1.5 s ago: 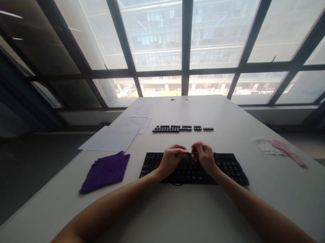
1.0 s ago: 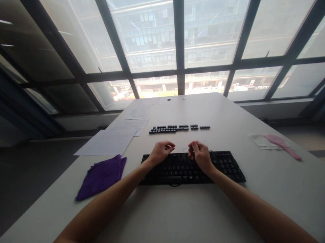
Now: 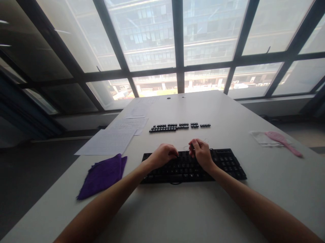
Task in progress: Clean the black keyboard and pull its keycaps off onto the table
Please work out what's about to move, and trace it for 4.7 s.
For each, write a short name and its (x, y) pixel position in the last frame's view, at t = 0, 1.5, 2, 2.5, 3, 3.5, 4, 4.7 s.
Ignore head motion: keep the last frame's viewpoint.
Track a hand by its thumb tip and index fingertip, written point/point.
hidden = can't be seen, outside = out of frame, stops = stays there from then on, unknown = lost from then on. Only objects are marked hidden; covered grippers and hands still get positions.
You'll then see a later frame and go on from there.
wire keycap puller: (193, 145) (193, 144) (194, 144) (195, 144) (194, 145) (192, 146) (196, 148) (201, 148)
black keycap: (177, 155) (177, 133) (177, 129) stops
left hand: (176, 157)/(179, 157) (177, 134)/(178, 134) (178, 130)/(178, 131) (179, 129)/(181, 129) (185, 155)/(191, 156) (185, 154)/(189, 157) (190, 161)/(191, 160) (191, 160)/(192, 157)
right hand: (192, 139)/(190, 145) (192, 139)/(189, 145) (192, 139)/(189, 146) (195, 136)/(194, 142) (187, 144)/(191, 151) (185, 146)/(190, 154) (189, 150)/(192, 156) (193, 146)/(195, 152)

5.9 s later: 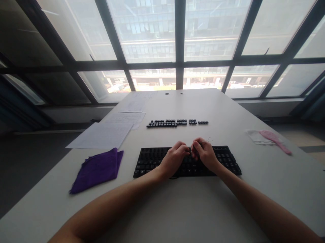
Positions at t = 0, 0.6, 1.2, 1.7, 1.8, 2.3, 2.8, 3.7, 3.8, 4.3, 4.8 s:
wire keycap puller: (199, 145) (199, 144) (202, 144) (205, 139) (207, 138) (199, 141) (195, 145) (204, 142) stops
black keycap: (189, 149) (183, 146) (179, 127) stops
black keycap: hidden hidden hidden hidden hidden hidden hidden (194, 149) (193, 149) (186, 145) (182, 129)
left hand: (188, 151)/(190, 152) (184, 146)/(185, 145) (179, 128)/(181, 128) (178, 125)/(179, 125) (179, 125)/(179, 124) (189, 149)/(193, 150) (188, 152)/(191, 154) (192, 155)/(195, 151) (192, 154)/(195, 153) (188, 145)/(188, 144) (182, 130)/(184, 130)
right hand: (193, 142)/(194, 147) (192, 143)/(192, 147) (192, 144)/(191, 148) (198, 137)/(198, 140) (201, 135)/(200, 138) (193, 140)/(194, 149) (189, 146)/(190, 153) (197, 139)/(197, 147) stops

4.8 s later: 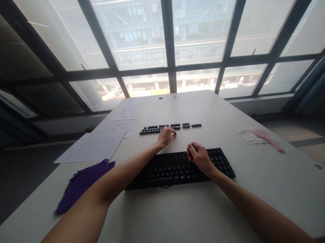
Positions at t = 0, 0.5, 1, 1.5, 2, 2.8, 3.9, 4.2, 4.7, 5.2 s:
wire keycap puller: (196, 146) (195, 146) (198, 145) (198, 143) (195, 145) (203, 146) (202, 147) stops
left hand: (175, 135)/(177, 135) (174, 130)/(176, 131) (174, 129)/(174, 129) (175, 130)/(175, 128) (187, 153)/(189, 155) (193, 163)/(194, 161) (187, 154)/(191, 154) stops
right hand: (188, 144)/(188, 152) (188, 144)/(188, 152) (191, 141)/(191, 148) (195, 137)/(195, 145) (188, 146)/(191, 153) (195, 146)/(196, 154) (196, 151)/(196, 155) (196, 154)/(196, 157) stops

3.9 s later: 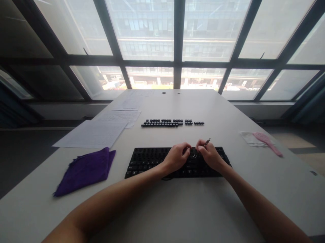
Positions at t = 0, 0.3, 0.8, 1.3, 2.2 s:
left hand: (190, 149)/(193, 150) (190, 149)/(193, 151) (189, 150)/(193, 151) (189, 151)/(193, 152) (188, 157)/(195, 156)

